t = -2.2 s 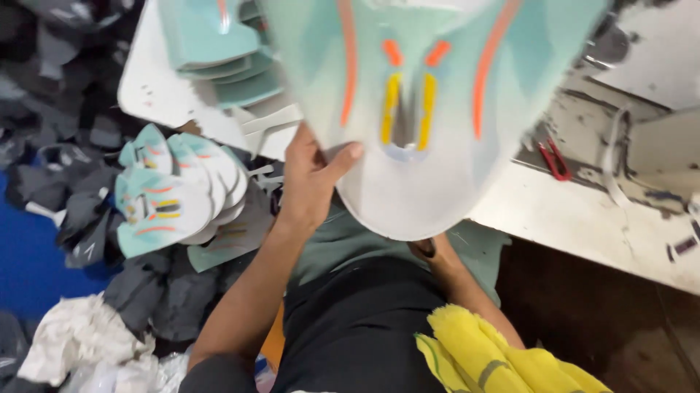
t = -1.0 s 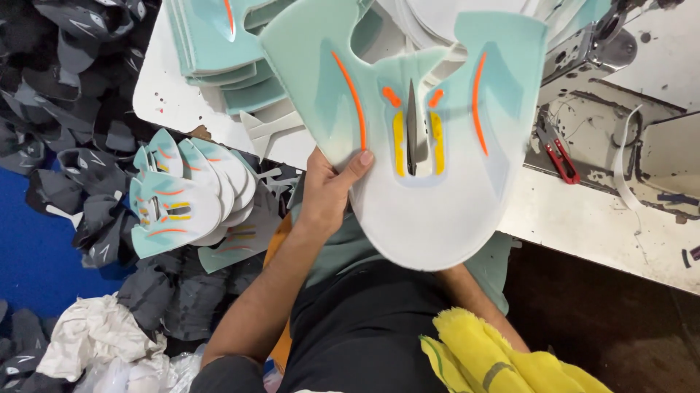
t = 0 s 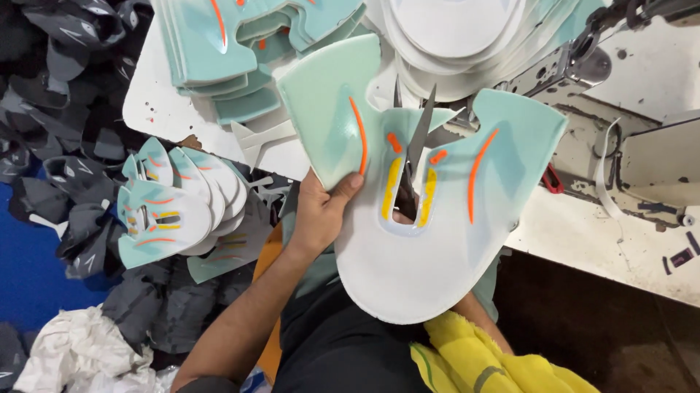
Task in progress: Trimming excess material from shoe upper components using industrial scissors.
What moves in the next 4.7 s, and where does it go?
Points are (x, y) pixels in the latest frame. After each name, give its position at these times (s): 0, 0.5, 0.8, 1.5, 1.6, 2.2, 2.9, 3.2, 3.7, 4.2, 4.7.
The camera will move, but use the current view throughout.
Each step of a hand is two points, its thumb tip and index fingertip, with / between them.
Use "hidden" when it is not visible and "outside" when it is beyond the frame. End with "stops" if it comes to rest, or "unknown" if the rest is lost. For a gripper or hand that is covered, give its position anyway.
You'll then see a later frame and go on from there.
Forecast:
large black-handled scissors: (409, 169) (413, 169) (409, 167) (401, 176) (402, 179) (392, 202) (405, 200) (405, 197) (401, 194) (411, 234) (400, 184)
mint and white shoe upper: (410, 196) (393, 202) (385, 195) (393, 205) (398, 208) outside outside stops
mint and white shoe upper: (224, 33) (224, 33) (224, 33) (224, 33) (224, 33) (224, 33) (224, 33) outside hidden (380, 92) (368, 106)
left hand: (359, 175)/(357, 156) (351, 168)/(354, 143) (346, 164)/(356, 142) (354, 179)/(358, 160) (358, 179)/(359, 156) outside (234, 39)/(176, 22) (229, 39)/(168, 28) (181, 13)/outside (322, 157)/(294, 113) (341, 167)/(324, 131)
right hand: (412, 236)/(408, 228) (416, 237)/(411, 227) (419, 238)/(415, 228) (405, 218)/(403, 203) (404, 217)/(403, 201) (383, 235)/(386, 243) (389, 234)/(388, 242) (389, 232)/(391, 240) (389, 229)/(388, 236) (395, 266)/(379, 244) (383, 246)/(385, 221)

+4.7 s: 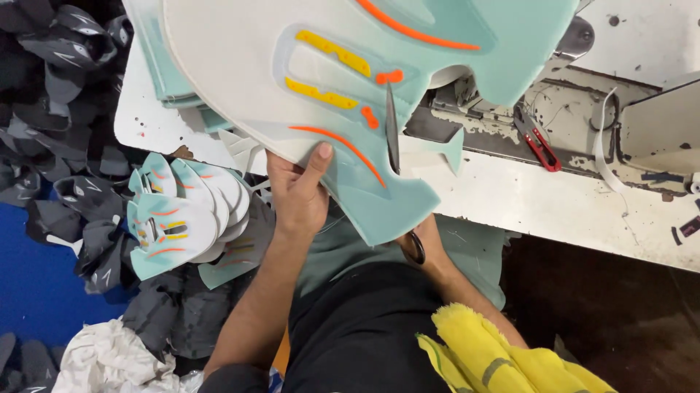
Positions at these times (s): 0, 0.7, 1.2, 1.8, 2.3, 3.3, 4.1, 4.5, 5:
large black-handled scissors: (395, 164) (411, 171) (408, 172) (404, 173) (394, 186) (397, 180) (365, 130) (362, 126) (375, 133)
mint and white shoe upper: (330, 74) (374, 95) (386, 100) (377, 109) (380, 132) (385, 159) (345, 170) (343, 155) (367, 154)
left hand: (327, 148)/(308, 114) (339, 147)/(328, 117) (335, 135)/(325, 90) (334, 134)/(322, 90) (343, 135)/(329, 99) (348, 136)/(337, 101) (306, 152)/(289, 112) (294, 155)/(284, 121) (318, 170)/(306, 138)
right hand: (382, 226)/(383, 202) (404, 214)/(406, 212) (406, 222)/(404, 216) (399, 218)/(405, 216) (390, 231)/(382, 223) (389, 226)/(378, 203) (369, 218)/(362, 203) (373, 225)/(368, 218) (373, 223)/(367, 222)

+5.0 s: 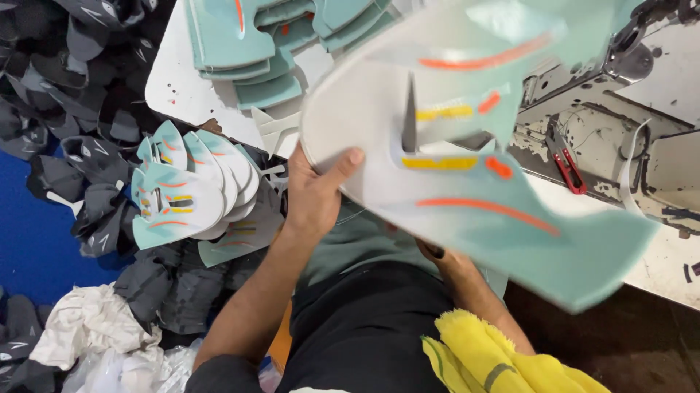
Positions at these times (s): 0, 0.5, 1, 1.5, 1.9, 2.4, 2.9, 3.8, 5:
large black-handled scissors: (410, 126) (420, 125) (417, 122) (418, 136) (422, 148) (425, 155) (418, 136) (417, 201) (423, 157)
mint and white shoe upper: (440, 136) (450, 120) (423, 105) (428, 127) (436, 144) (435, 161) (399, 173) outside (589, 12)
mint and white shoe upper: (232, 31) (232, 31) (232, 31) (232, 31) (232, 31) (232, 31) (232, 31) (232, 31) outside
left hand: (358, 153)/(348, 120) (368, 157)/(352, 118) (378, 150)/(364, 114) (377, 142)/(365, 111) (385, 154)/(381, 130) (384, 158)/(385, 136) (359, 149)/(365, 120) outside (233, 22)/outside
right hand: (397, 216)/(389, 215) (399, 214)/(393, 204) (405, 211)/(399, 206) (406, 212)/(409, 187) (405, 210)/(408, 186) (422, 212)/(423, 194) (424, 212)/(424, 194) (398, 198)/(398, 208) (407, 192)/(406, 203)

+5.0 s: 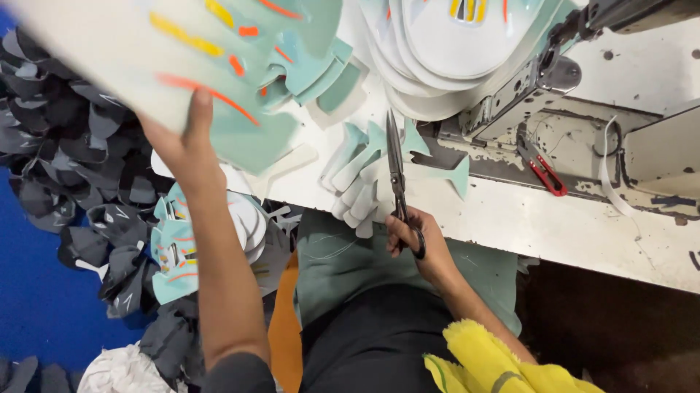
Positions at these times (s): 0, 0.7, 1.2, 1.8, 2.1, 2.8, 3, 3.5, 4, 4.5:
large black-handled scissors: (398, 183) (402, 232) (398, 181) (417, 192) (409, 192) (402, 196) (402, 196) (396, 196) (400, 205) (402, 200)
mint and white shoe upper: (202, 31) (301, 81) (341, 100) (375, 128) (379, 117) (389, 132) (391, 141) (387, 139) (391, 158) (396, 175)
left hand: (206, 94)/(156, 70) (300, 149)/(287, 122) (335, 165)/(331, 142) (355, 177)/(354, 155) (342, 157)/(332, 131) (342, 160)/(328, 123) (345, 165)/(332, 126) (340, 135)/(323, 98) (343, 153)/(331, 123) (351, 169)/(344, 137)
right hand: (387, 217)/(389, 228) (390, 255)/(370, 234) (389, 246)/(390, 223) (396, 225)/(394, 212) (410, 239)/(407, 235) (399, 241)/(403, 238) (398, 241)/(402, 240) (394, 243)/(384, 239) (393, 242)/(392, 240) (395, 237)/(386, 234)

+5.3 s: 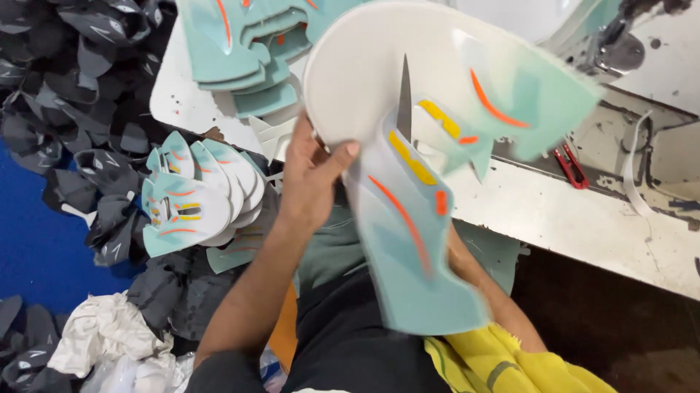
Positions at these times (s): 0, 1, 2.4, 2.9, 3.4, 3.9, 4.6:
large black-handled scissors: (405, 115) (413, 124) (430, 133) (426, 138) (429, 148) (423, 160) (421, 147)
mint and white shoe upper: (424, 140) (440, 133) (434, 121) (436, 132) (437, 150) (431, 169) (402, 183)
left hand: (363, 148)/(348, 108) (351, 144)/(336, 109) (379, 143)/(373, 121) (384, 153)/(381, 133) (381, 153)/(378, 137) (379, 156)/(381, 141) (368, 146)/(377, 123)
right hand: (394, 210)/(390, 183) (395, 214)/(389, 213) (413, 216)/(409, 203) (419, 212)/(418, 191) (440, 218)/(437, 200) (441, 221)/(437, 204) (427, 209)/(420, 191)

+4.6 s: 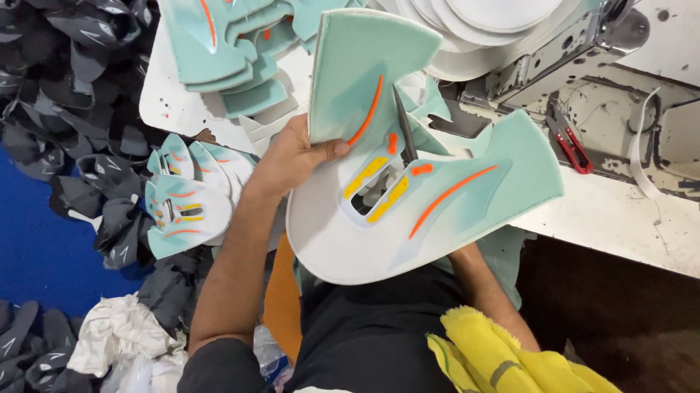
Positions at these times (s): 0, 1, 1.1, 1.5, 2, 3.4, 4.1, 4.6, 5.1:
large black-handled scissors: (408, 142) (410, 162) (419, 161) (409, 162) (405, 161) (418, 171) (414, 171) (413, 175) (413, 177)
mint and white shoe upper: (381, 186) outside stops
mint and white shoe upper: (213, 35) (213, 35) (213, 35) outside outside (379, 76) (397, 82) (407, 102) (402, 102)
left hand: (349, 147)/(356, 123) outside unknown
right hand: (418, 204)/(410, 186) (398, 200)/(399, 208) (406, 195)/(405, 206) (396, 198)/(396, 208) (395, 203)/(394, 210) (405, 213)/(410, 189) (406, 217)/(409, 217) (410, 221)/(410, 217) (412, 222)/(414, 222)

